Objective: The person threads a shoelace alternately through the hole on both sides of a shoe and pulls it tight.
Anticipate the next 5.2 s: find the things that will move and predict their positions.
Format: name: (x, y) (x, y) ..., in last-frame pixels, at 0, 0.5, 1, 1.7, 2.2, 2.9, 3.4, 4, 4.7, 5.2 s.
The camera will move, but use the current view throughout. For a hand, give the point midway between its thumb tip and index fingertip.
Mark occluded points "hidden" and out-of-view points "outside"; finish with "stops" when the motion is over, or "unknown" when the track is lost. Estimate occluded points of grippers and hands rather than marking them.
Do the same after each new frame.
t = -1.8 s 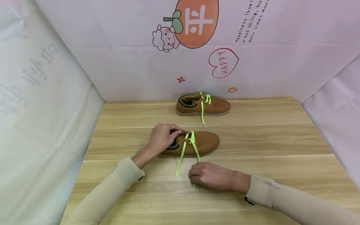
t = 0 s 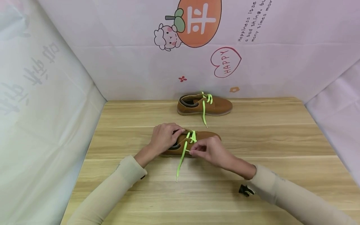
right hand: (194, 154) (196, 139) (194, 135) (193, 135) (193, 132) (189, 133) (190, 132) (187, 131) (190, 118) (193, 98)

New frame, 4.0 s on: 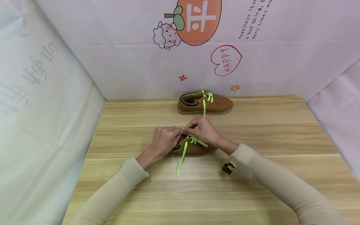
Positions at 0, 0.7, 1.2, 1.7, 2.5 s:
right hand: (188, 131) (190, 117) (193, 97) (195, 82) (191, 102)

